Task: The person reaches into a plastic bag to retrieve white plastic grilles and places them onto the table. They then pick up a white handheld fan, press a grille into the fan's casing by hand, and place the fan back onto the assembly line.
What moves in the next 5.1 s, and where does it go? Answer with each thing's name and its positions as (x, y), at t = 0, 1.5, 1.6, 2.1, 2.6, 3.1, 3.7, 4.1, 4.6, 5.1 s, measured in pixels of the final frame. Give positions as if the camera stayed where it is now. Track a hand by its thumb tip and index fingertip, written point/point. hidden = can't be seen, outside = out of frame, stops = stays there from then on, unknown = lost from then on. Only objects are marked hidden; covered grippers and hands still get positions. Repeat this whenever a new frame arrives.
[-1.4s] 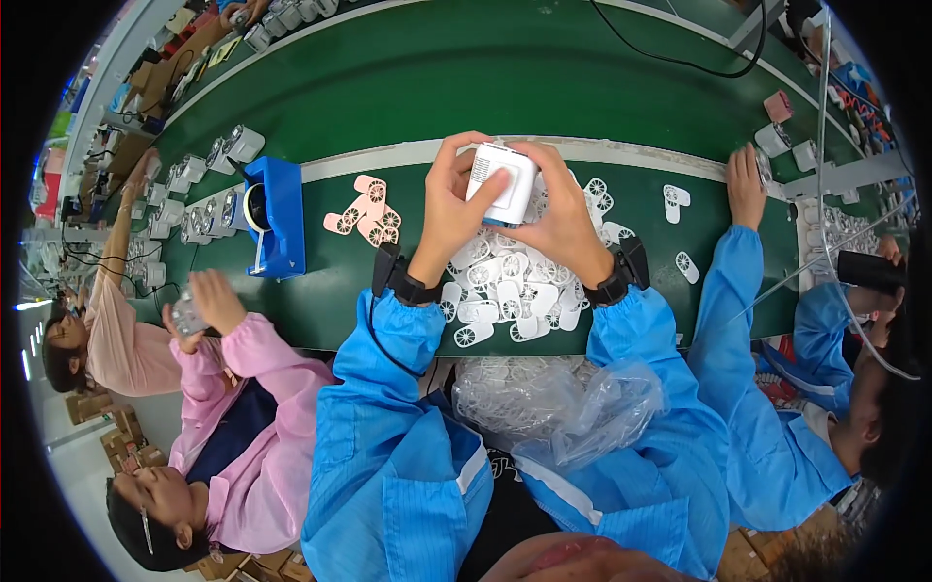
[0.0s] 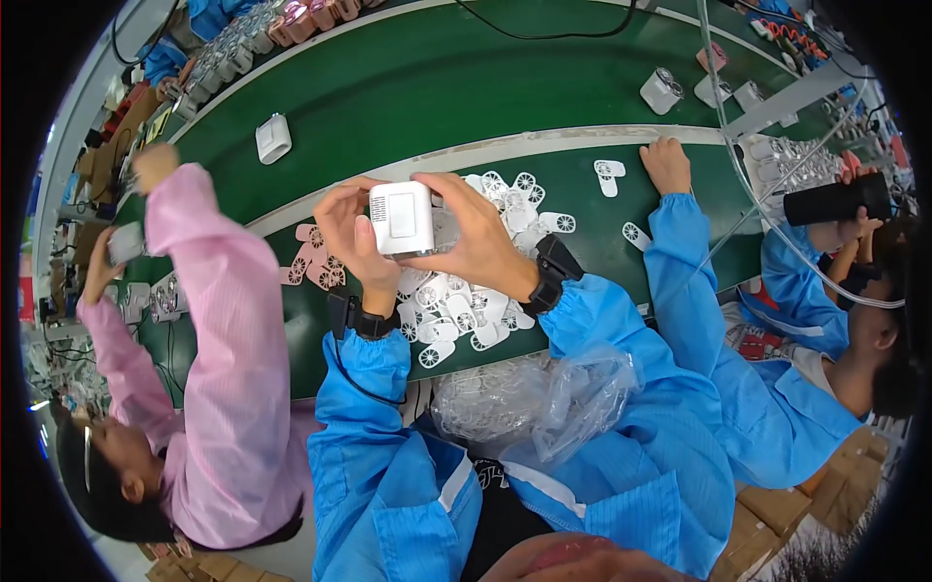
white handheld fan: (402, 218) (532, 99) stops
white handheld fan: (661, 90) hidden (663, 93) (653, 67) (638, 89) (609, 92) (609, 92) hidden hidden hidden
clear plastic bag of grilles: (527, 403) (527, 403) (527, 403) (527, 403) (527, 403) (527, 403) (513, 414) (507, 412) (516, 419) (513, 443)
left hand: (362, 218)/(353, 184) (400, 193)/(380, 176) (401, 192)/(382, 177) (392, 191)/(380, 186) (389, 204)/(380, 200) (364, 191)/(392, 191) (374, 199)/(405, 202) (377, 199)/(406, 211) (397, 190)/(411, 205) (402, 211)/(404, 223)
right hand: (411, 256)/(421, 181) (600, 51)/(653, 32) (649, 72)/(696, 62) (655, 62)/(658, 72) (626, 79)/(680, 81) (536, 205)/(535, 202) (458, 444)/(466, 435) (469, 414)/(480, 430) (478, 414)/(478, 423) (587, 504)/(539, 467)

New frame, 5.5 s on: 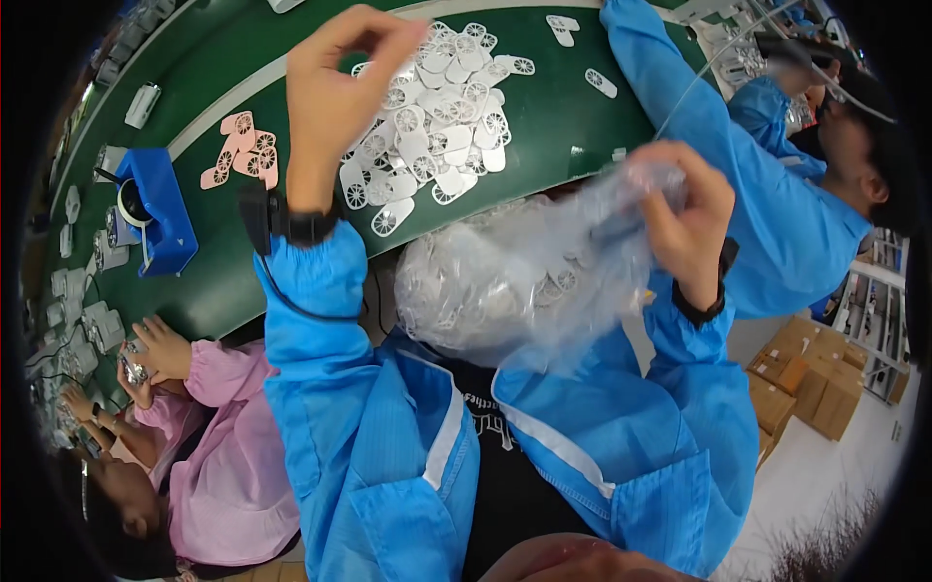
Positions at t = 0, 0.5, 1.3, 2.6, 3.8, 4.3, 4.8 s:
white handheld fan: outside outside outside outside (373, 6) (375, 12) (424, 5)
clear plastic bag of grilles: (527, 274) (514, 265) (512, 290) (505, 271) stops
white plastic grille: hidden hidden hidden (475, 7) outside (394, 7) outside
left hand: (425, 39)/(416, 40) (491, 239)/(486, 218) (489, 332)/(530, 302) outside (410, 46)/outside (417, 59)/outside (437, 51)/(407, 1)
right hand: (633, 189)/(626, 175) (565, 301)/(545, 283) (527, 331)/(503, 317) (470, 17)/(478, 4) (419, 5)/outside (415, 23)/outside (444, 11)/outside

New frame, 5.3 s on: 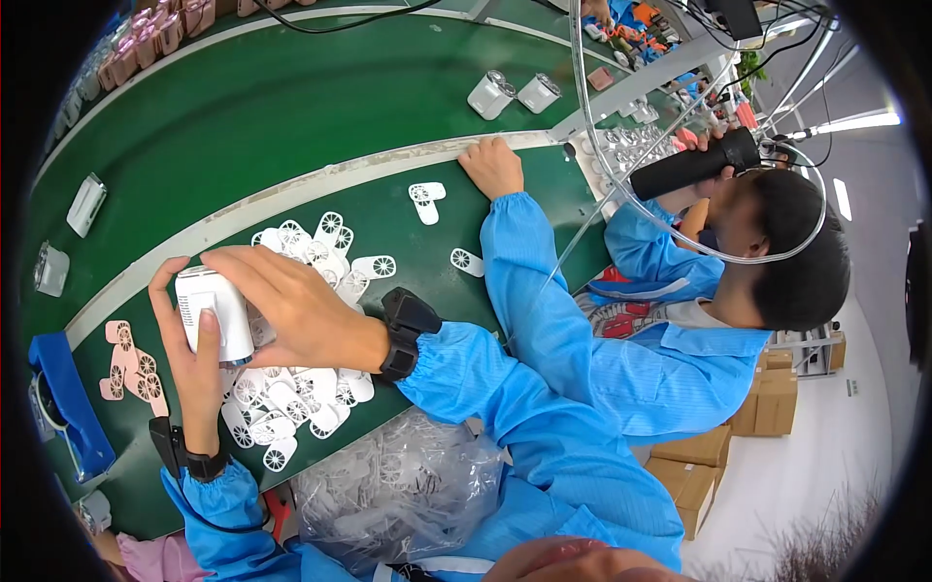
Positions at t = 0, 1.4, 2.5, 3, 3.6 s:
white handheld fan: (214, 313) (208, 322) (193, 335) (175, 348) (147, 376)
left hand: (203, 302)/(179, 261) (147, 333)/(152, 283) (140, 331)/(148, 283) (138, 329)/(147, 289) (109, 327)/(126, 305)
right hand: (246, 362)/(212, 259) (196, 350)/(178, 274) (187, 349)/(178, 268) (178, 351)/(169, 274) (179, 406)/(135, 342)

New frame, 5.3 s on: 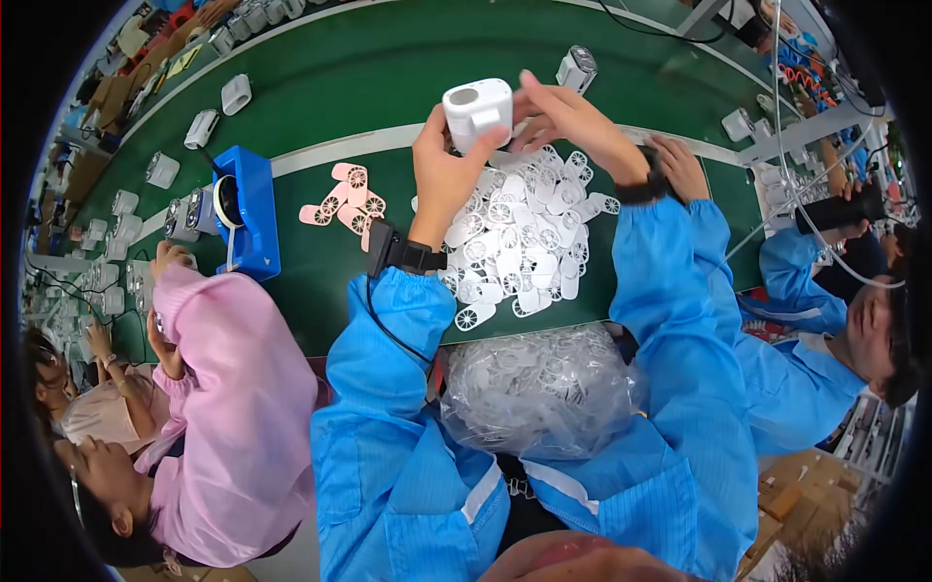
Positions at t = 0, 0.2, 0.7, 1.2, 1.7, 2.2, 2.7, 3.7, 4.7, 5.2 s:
white handheld fan: (478, 115) (458, 127) (502, 155) (523, 164) (525, 162) (534, 162) (526, 152) (522, 167) (530, 198) (514, 195)
white plastic grille: hidden hidden (578, 162) (554, 136) (555, 140) (566, 142) (543, 120) hidden hidden hidden
left hand: (489, 122)/(455, 95) (464, 123)/(462, 113) (520, 152)/(509, 127) (555, 176)/(540, 130) (559, 183)/(545, 126) (569, 186)/(559, 126) (532, 135)/(524, 118) (485, 143)/(485, 130) (507, 190)/(492, 156) (487, 184)/(482, 159)
right hand: (507, 110)/(502, 117) (541, 192)/(559, 169) (567, 144)/(566, 149) (563, 150)/(555, 133) (569, 157)/(564, 136) (575, 160)/(570, 142) (536, 188)/(560, 112) (512, 174)/(538, 119) (539, 207)/(552, 164) (517, 207)/(523, 157)

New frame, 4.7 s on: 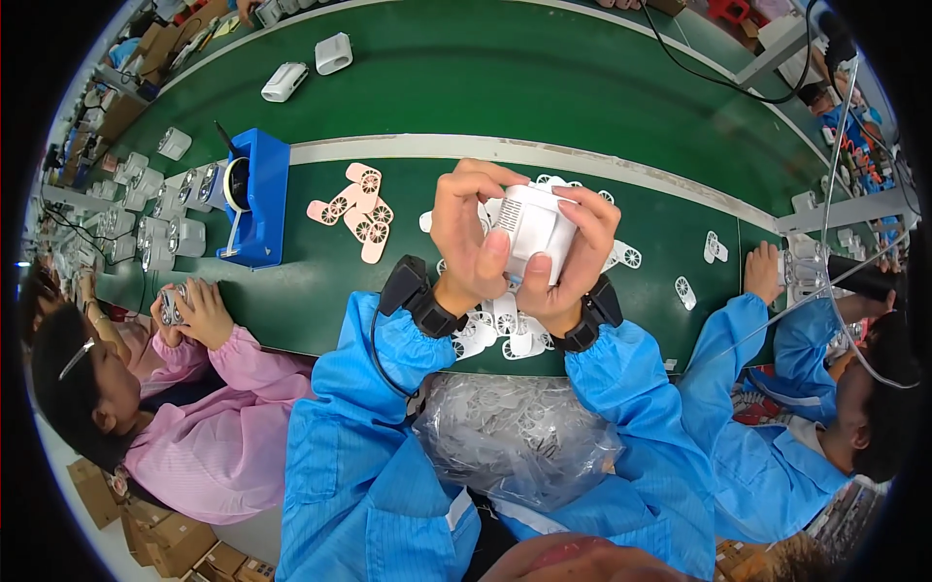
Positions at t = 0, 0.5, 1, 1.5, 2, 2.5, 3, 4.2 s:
white handheld fan: (533, 233) (518, 223) (480, 204) (585, 110) (625, 117) stops
white handheld fan: (333, 54) (333, 54) (333, 54) (333, 54) (333, 54) (354, 62) (460, 143) (494, 154)
left hand: (499, 227)/(494, 181) (483, 212)/(485, 181) (432, 153)/(442, 146) (426, 148)/(418, 136) (395, 147)/(389, 141) (399, 141)/(393, 140) (478, 155)/(442, 113) (520, 162)/(508, 120)
right hand: (535, 250)/(561, 202) (511, 244)/(531, 188) (470, 241)/(457, 193) (541, 118)/(588, 113) (380, 57)/(423, 45) (352, 63)/(388, 60) (480, 141)/(470, 104) (556, 200)/(563, 190)

